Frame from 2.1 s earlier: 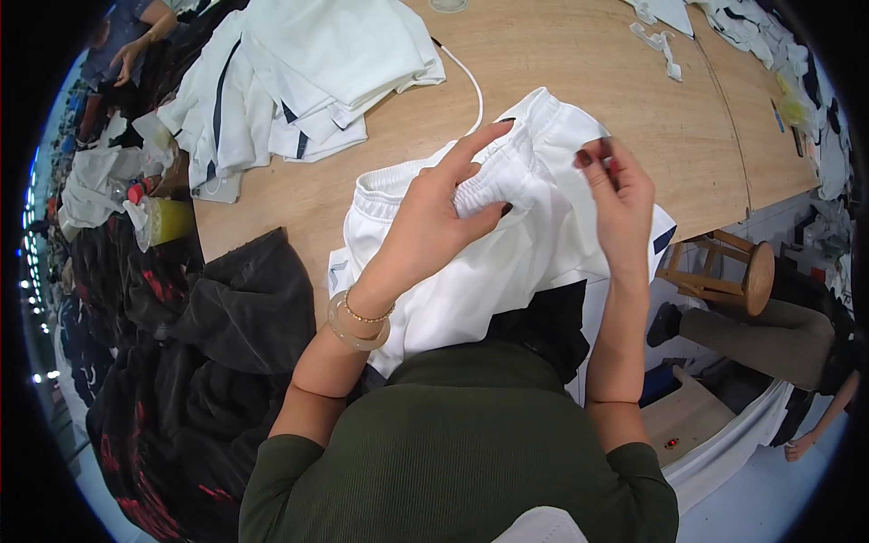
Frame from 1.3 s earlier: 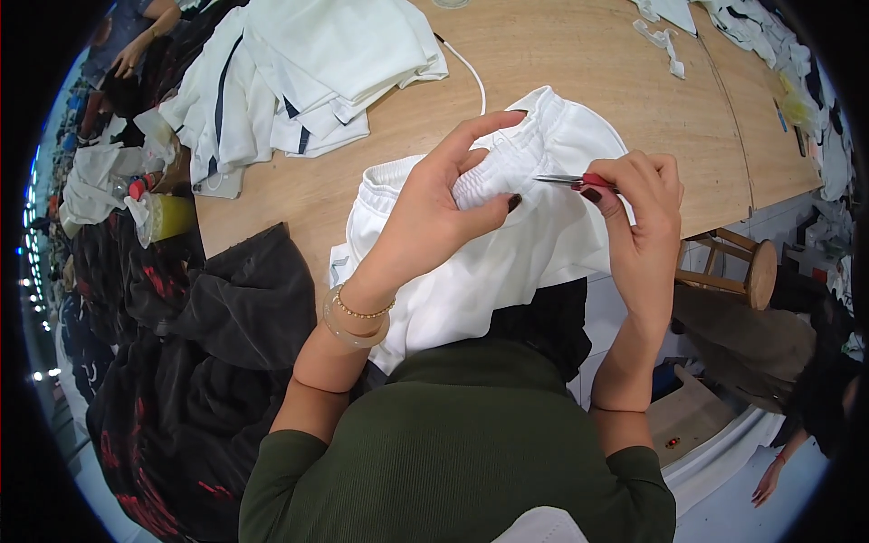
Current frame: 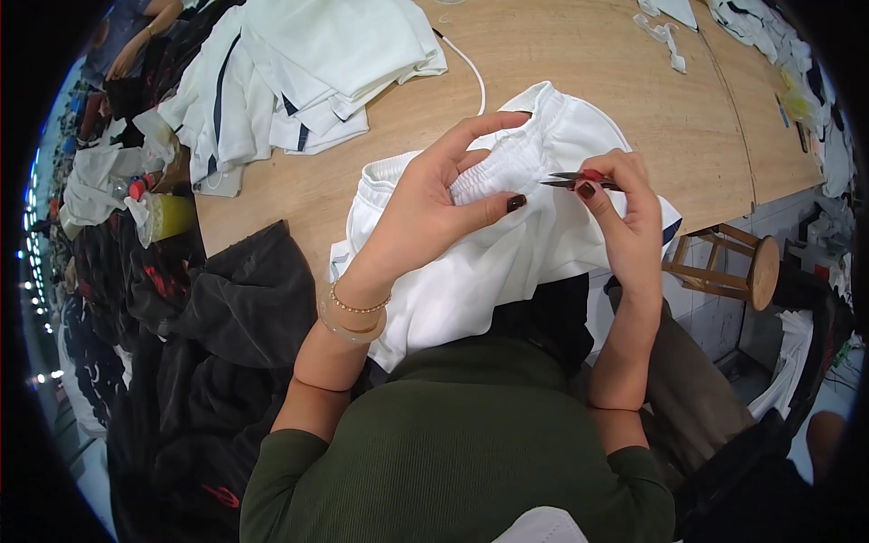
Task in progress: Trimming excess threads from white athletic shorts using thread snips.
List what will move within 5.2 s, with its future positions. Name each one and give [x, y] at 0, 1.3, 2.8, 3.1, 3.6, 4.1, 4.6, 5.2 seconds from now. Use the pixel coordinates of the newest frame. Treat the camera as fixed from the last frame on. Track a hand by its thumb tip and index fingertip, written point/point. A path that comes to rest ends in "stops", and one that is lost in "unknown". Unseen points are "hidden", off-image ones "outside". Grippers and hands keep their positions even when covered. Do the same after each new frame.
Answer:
red-handled thread snips: [581, 179] [580, 183] [581, 172] [571, 170] [603, 152] [574, 151] [578, 150] [580, 147]
left hand: [510, 207]/[526, 130] [511, 207]/[532, 129] [502, 190]/[534, 121] [502, 189]/[528, 119] [508, 186]/[525, 133] [482, 177]/[496, 139] [499, 182]/[495, 171] [486, 166]/[487, 161]
right hand: [579, 185]/[580, 180] [570, 204]/[581, 168] [576, 195]/[585, 153] [560, 194]/[571, 153] [591, 174]/[602, 136] [551, 155]/[545, 153] [566, 148]/[550, 155] [580, 154]/[575, 144]

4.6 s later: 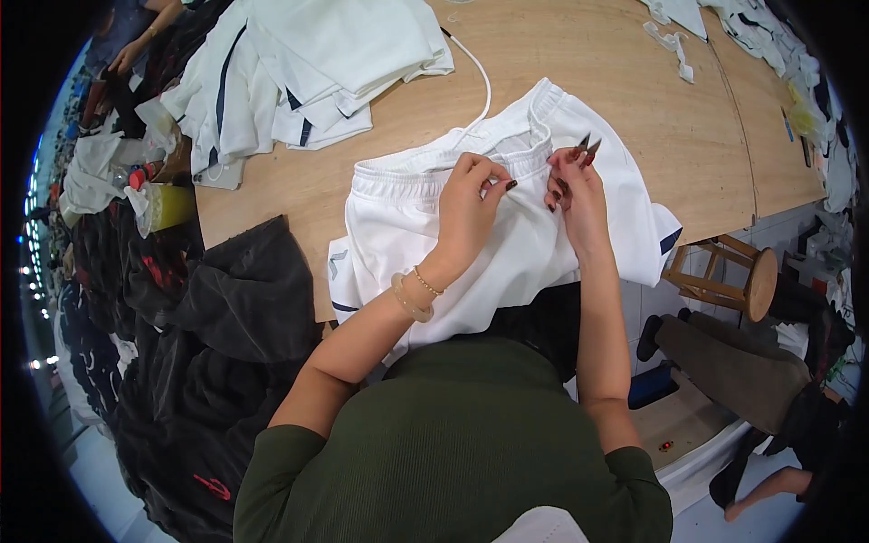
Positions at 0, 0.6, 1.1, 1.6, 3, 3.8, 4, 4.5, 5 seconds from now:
red-handled thread snips: [581, 156] [584, 154] [534, 153] [548, 163] [568, 125] [552, 153] [611, 139] [579, 165] [566, 163]
left hand: [501, 185]/[497, 174] [488, 169]/[489, 164] [481, 140]/[486, 137] [499, 146]/[500, 148] [494, 168]/[501, 145] [496, 158]/[502, 160] [490, 158]/[498, 158] [493, 158]/[503, 140] [499, 161]/[509, 137]
right hand: [569, 154]/[553, 161] [583, 161]/[578, 151] [542, 167]/[545, 147] [551, 175]/[551, 156] [588, 132]/[561, 121] [522, 152]/[524, 140] [592, 134]/[593, 128] [570, 160]/[590, 171] [551, 162]/[583, 174]

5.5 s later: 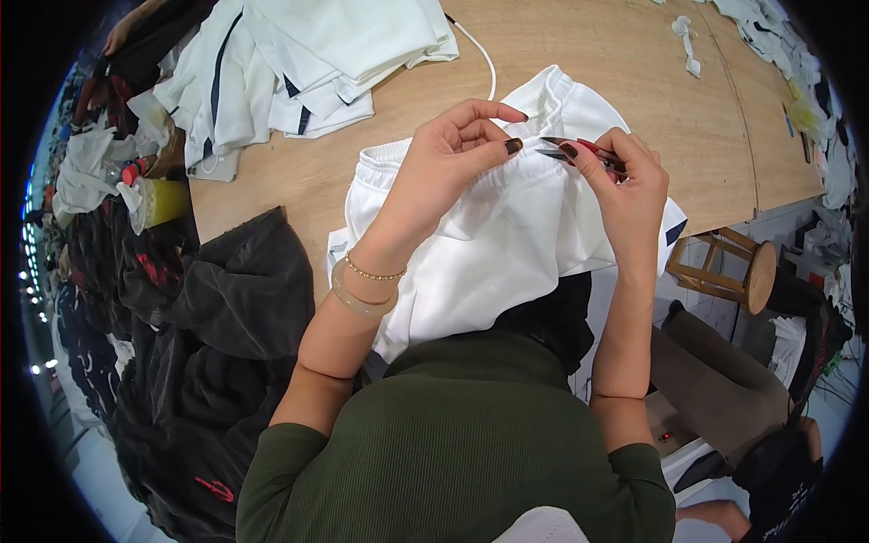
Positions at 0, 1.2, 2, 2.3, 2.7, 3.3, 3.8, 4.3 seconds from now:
red-handled thread snips: [581, 152] [605, 144] [569, 145] [568, 147] [556, 195] [600, 147] [582, 143] [583, 146]
left hand: [511, 148]/[520, 124] [490, 150]/[517, 144] [502, 149]/[528, 142] [501, 151]/[528, 139] [510, 159]/[526, 118] [513, 154]/[532, 117] [513, 160]/[534, 117] [516, 157]/[526, 127]
right hand: [566, 149]/[596, 164] [603, 152]/[606, 143] [561, 157]/[574, 134] [565, 153]/[575, 132] [549, 168]/[549, 138] [588, 147]/[608, 141] [561, 148]/[592, 136] [573, 141]/[583, 142]

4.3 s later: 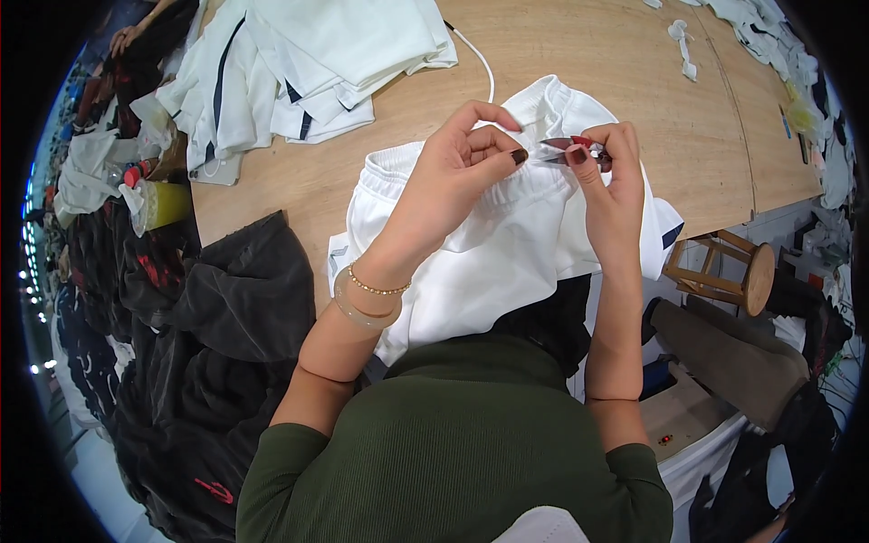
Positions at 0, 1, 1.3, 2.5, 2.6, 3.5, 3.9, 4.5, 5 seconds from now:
white athletic shorts with drawstring: [502, 227] [501, 223] [501, 224] [499, 221] [506, 216] [429, 209] [464, 218] [491, 206] [498, 199]
red-handled thread snips: [578, 151] [569, 149] [564, 150] [549, 127] [627, 112] [664, 145] [581, 189] [592, 127] [587, 124]
left hand: [513, 162]/[523, 133] [483, 155]/[492, 152] [475, 145]/[481, 144] [465, 119]/[470, 118] [458, 121]/[448, 112] [318, 135]/[360, 104] [387, 154]/[411, 138] [455, 147]/[463, 136] [458, 121]/[448, 113]
right hand: [568, 146]/[579, 147] [585, 140]/[563, 160] [564, 155]/[569, 156] [559, 132]/[572, 132] [596, 109]/[598, 112] [668, 153]/[649, 139] [600, 169]/[576, 142] [555, 128]/[541, 100] [547, 124]/[532, 104]

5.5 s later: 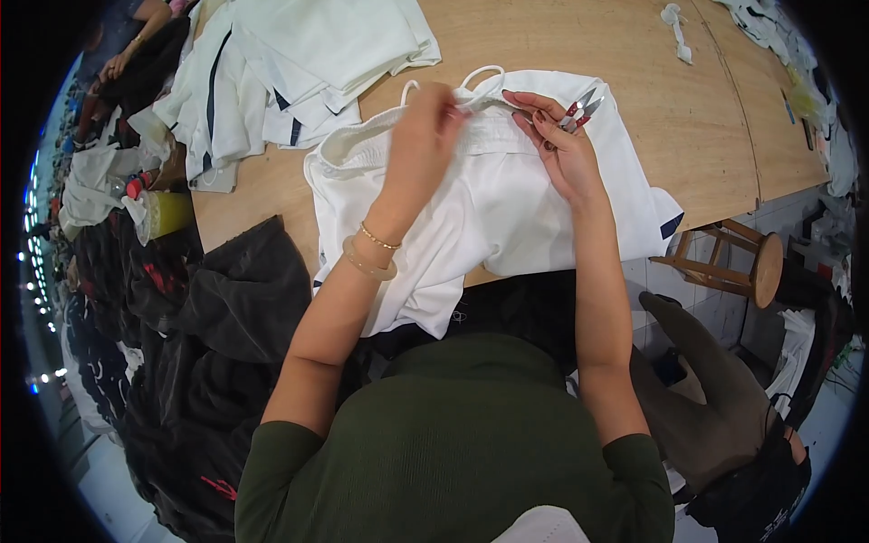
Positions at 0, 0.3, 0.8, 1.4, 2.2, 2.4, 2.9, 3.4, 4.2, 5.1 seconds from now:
red-handled thread snips: [577, 115] [576, 114] [575, 117] [593, 111] [562, 129] [542, 132] [515, 134] [520, 136] [530, 121] [545, 118]
left hand: [457, 113]/[450, 108] [469, 137]/[463, 127] [477, 139]/[472, 130] [477, 140]/[475, 129] [482, 145]/[481, 139] [481, 146]/[481, 141] [479, 131]/[481, 131] [477, 130]/[478, 126] [468, 139]/[470, 128] [460, 136]/[458, 122]
right hand: [535, 118]/[520, 97] [534, 118]/[518, 98] [535, 118]/[520, 98] [554, 109]/[534, 92] [547, 137]/[549, 123] [537, 144]/[544, 127] [514, 140]/[524, 129] [514, 141]/[524, 131] [524, 126]/[530, 116] [530, 120]/[533, 111]

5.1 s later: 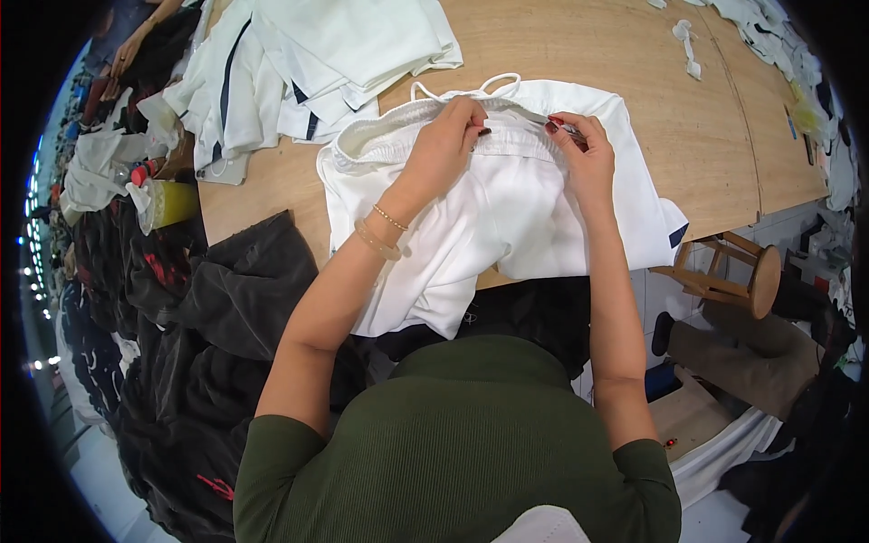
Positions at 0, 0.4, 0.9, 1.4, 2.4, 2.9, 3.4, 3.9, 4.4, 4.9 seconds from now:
red-handled thread snips: [563, 128] [565, 128] [543, 132] [540, 120] [537, 121] [532, 120] [528, 120] [565, 119] [526, 114] [519, 109]
left hand: [480, 139]/[479, 126] [491, 145]/[493, 136] [485, 118]/[482, 112] [486, 105]/[478, 94] [488, 104]/[476, 94] [485, 104]/[474, 95] [485, 100]/[472, 92] [475, 101]/[467, 92] [469, 95]/[463, 87] [470, 93]/[467, 85]
right hand: [549, 129]/[552, 120] [550, 130]/[554, 121] [539, 140]/[546, 127] [536, 123]/[540, 115] [531, 124]/[535, 117] [528, 122]/[532, 118] [522, 122]/[528, 117] [559, 125]/[564, 114] [513, 115]/[522, 110] [510, 112]/[518, 107]

